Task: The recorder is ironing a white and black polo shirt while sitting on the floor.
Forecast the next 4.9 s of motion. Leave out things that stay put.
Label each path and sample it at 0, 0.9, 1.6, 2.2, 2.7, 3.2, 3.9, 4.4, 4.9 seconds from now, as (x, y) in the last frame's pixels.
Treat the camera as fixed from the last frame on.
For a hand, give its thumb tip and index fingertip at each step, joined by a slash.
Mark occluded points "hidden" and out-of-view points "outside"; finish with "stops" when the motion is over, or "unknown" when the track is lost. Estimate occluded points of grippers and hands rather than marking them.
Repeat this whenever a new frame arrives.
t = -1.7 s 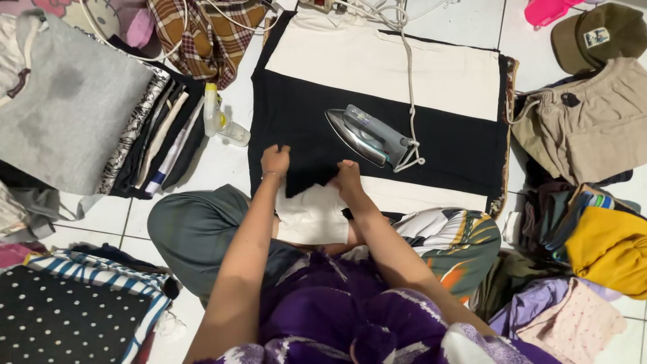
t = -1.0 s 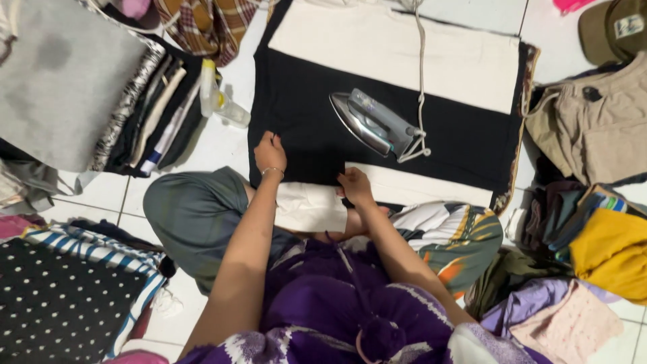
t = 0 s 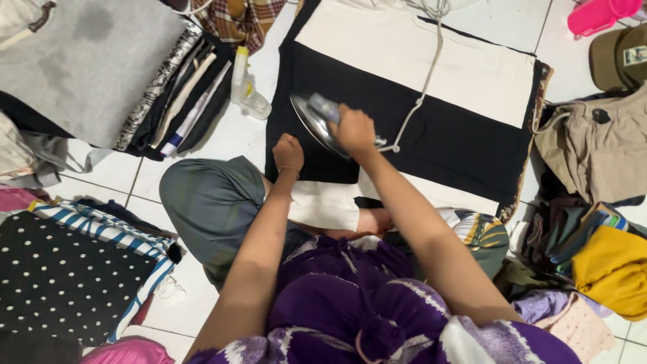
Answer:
silver and grey electric iron: (328, 124) (315, 120) (323, 125) (324, 157) (329, 161) (348, 162) (451, 142) (358, 115) (355, 101)
black T-shirt: (396, 129) (388, 117) (388, 117) (388, 117) (388, 117) (395, 116) (408, 120) (410, 122) (411, 115)
left hand: (292, 135)/(293, 141) (298, 148)/(297, 151) (296, 159)/(294, 162) (286, 166)/(274, 155) (291, 169)/(269, 151) (294, 169)/(296, 157) (323, 64)/(316, 49) (308, 121)/(304, 121) (308, 120)/(307, 119)
right hand: (330, 121)/(341, 113) (316, 114)/(321, 105) (325, 119)/(328, 110) (323, 156)/(327, 146) (331, 158)/(335, 153) (356, 164)/(356, 154) (467, 139)/(474, 132) (364, 113)/(368, 101) (363, 85)/(367, 83)

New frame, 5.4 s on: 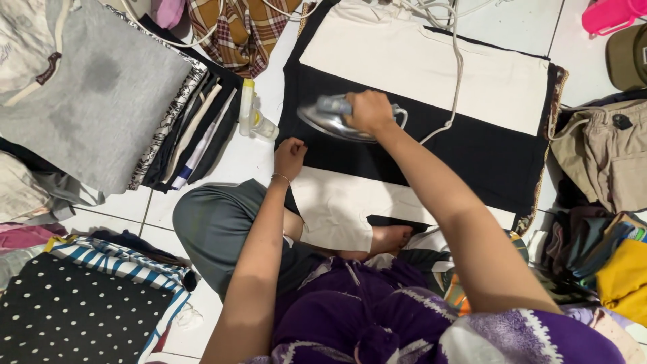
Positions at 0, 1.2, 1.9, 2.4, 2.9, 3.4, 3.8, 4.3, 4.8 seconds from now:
silver and grey electric iron: (346, 117) (484, 156) (492, 167) (420, 151) (433, 158) (511, 172) (460, 141) (531, 183) (538, 176)
black T-shirt: (406, 138) (405, 146) (403, 147) (395, 146) (389, 149) (390, 149) (388, 149) (382, 147) (383, 140)
left hand: (306, 145)/(303, 146) (296, 148)/(295, 148) (296, 149)/(296, 151) (290, 149)/(290, 151) (289, 148)/(290, 150) (288, 149)/(289, 150) (286, 150)/(287, 152) (288, 152)/(290, 154) (289, 146)/(290, 147)
right hand: (347, 112)/(350, 99) (494, 150)/(503, 152) (499, 161)/(507, 158) (420, 151)/(423, 142) (432, 152)/(434, 147) (523, 163)/(528, 158) (462, 132)/(472, 126) (534, 171)/(554, 174) (549, 162)/(565, 168)

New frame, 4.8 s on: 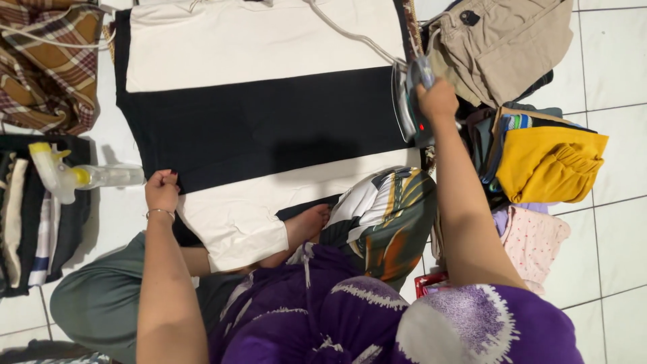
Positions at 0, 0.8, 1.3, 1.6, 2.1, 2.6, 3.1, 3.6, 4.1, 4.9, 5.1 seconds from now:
silver and grey electric iron: (416, 100) (436, 32) (449, 30) (458, 28) (473, 25) (352, 97) (350, 92) stops
black T-shirt: (268, 125) (259, 114) (245, 116) (234, 105) (237, 109) (240, 110) (229, 106) stops
clear spray bottle with yellow nozzle: (77, 177) (77, 177) (77, 177) (77, 177) (77, 177) (77, 177) (77, 177) (77, 177) (80, 138) (112, 171) (110, 174)
left hand: (174, 172)/(176, 171) (382, 102)/(382, 100) (388, 87)/(378, 85) (352, 78)/(353, 67) (182, 108)/(190, 104) (181, 113)/(167, 100) (271, 119)/(267, 99) (227, 132)/(204, 113) (88, 116)/(41, 107) (146, 140)/(138, 132) (150, 147)/(139, 141)
right hand: (417, 84)/(433, 83) (437, 0)/(442, 10) unknown

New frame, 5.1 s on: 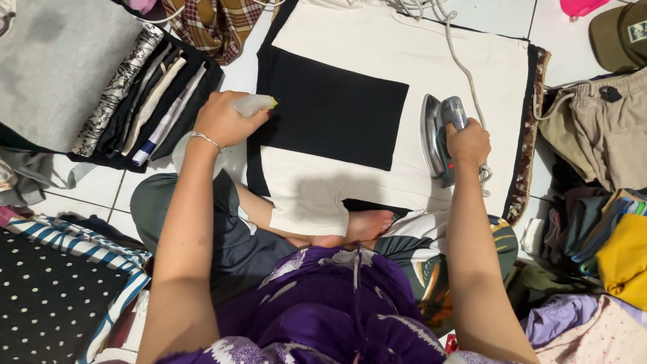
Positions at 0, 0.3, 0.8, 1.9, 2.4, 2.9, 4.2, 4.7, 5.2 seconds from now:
silver and grey electric iron: (445, 136) (443, 137) (444, 135) (308, 92) (317, 91) (309, 126) (284, 121) (309, 130) (323, 98)
clear spray bottle with yellow nozzle: (227, 123) (213, 139) (290, 125) (182, 86) (202, 93) stops
left hand: (266, 114)/(259, 107) (268, 132)/(255, 122) (337, 126)/(323, 117) (224, 115)/(194, 95) (283, 145)/(271, 139) (280, 142)/(274, 142) (267, 148)/(254, 138) (268, 144)/(261, 142) (273, 136)/(266, 133)
right hand: (450, 126)/(461, 127) (450, 126)/(459, 127) (450, 124)/(462, 124) (306, 80)/(322, 79) (314, 75)/(333, 76) (313, 120)/(327, 116) (275, 114)/(287, 109) (310, 118)/(323, 114) (321, 81)/(335, 84)

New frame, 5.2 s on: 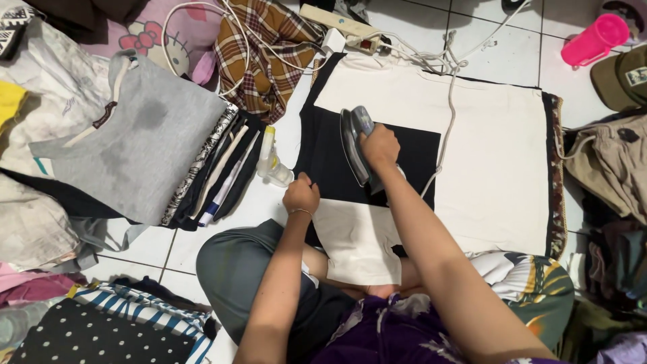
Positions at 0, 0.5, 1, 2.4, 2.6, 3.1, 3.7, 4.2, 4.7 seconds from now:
silver and grey electric iron: (362, 148) (358, 142) (396, 175) (430, 156) (430, 149) (442, 177) (427, 172) (360, 167) (386, 189)
left hand: (315, 186)/(308, 184) (329, 174)/(323, 156) (330, 174)/(323, 157) (323, 174)/(317, 156) (322, 174)/(316, 156) (322, 175)/(316, 157) (308, 177)/(302, 170) (302, 176)/(300, 175) (302, 172)/(299, 169)
right hand: (360, 134)/(373, 134) (357, 131)/(372, 130) (402, 166)/(412, 164) (431, 144)/(443, 150) (430, 134)/(442, 141) (441, 161)/(453, 169) (429, 163)/(435, 153) (355, 159)/(359, 151) (385, 191)/(383, 179)

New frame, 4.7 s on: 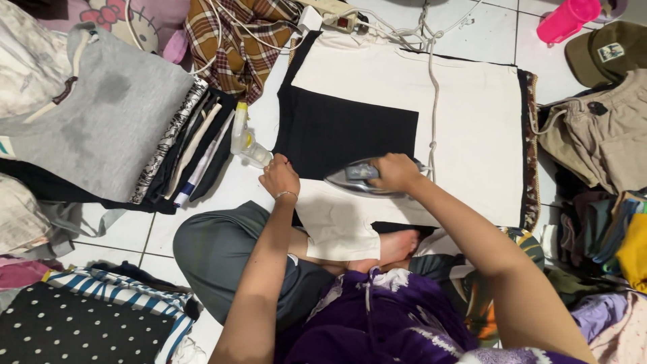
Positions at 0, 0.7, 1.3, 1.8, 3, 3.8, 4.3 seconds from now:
silver and grey electric iron: (368, 177) (400, 147) (458, 144) (492, 151) stops
black T-shirt: (348, 136) (348, 136) (350, 126) (354, 127) (367, 168) (375, 145) (367, 148)
left hand: (288, 164)/(285, 161) (289, 163)/(287, 159) (288, 158)/(273, 157) (300, 133)/(296, 135) (288, 159)/(309, 142) (350, 133)/(338, 115) (373, 156)/(354, 133)
right hand: (372, 181)/(370, 169) (397, 137)/(407, 136) (459, 129)/(472, 131) (337, 169)/(346, 133) (347, 131)/(340, 122) (384, 158)/(381, 139) (387, 153)/(385, 140)

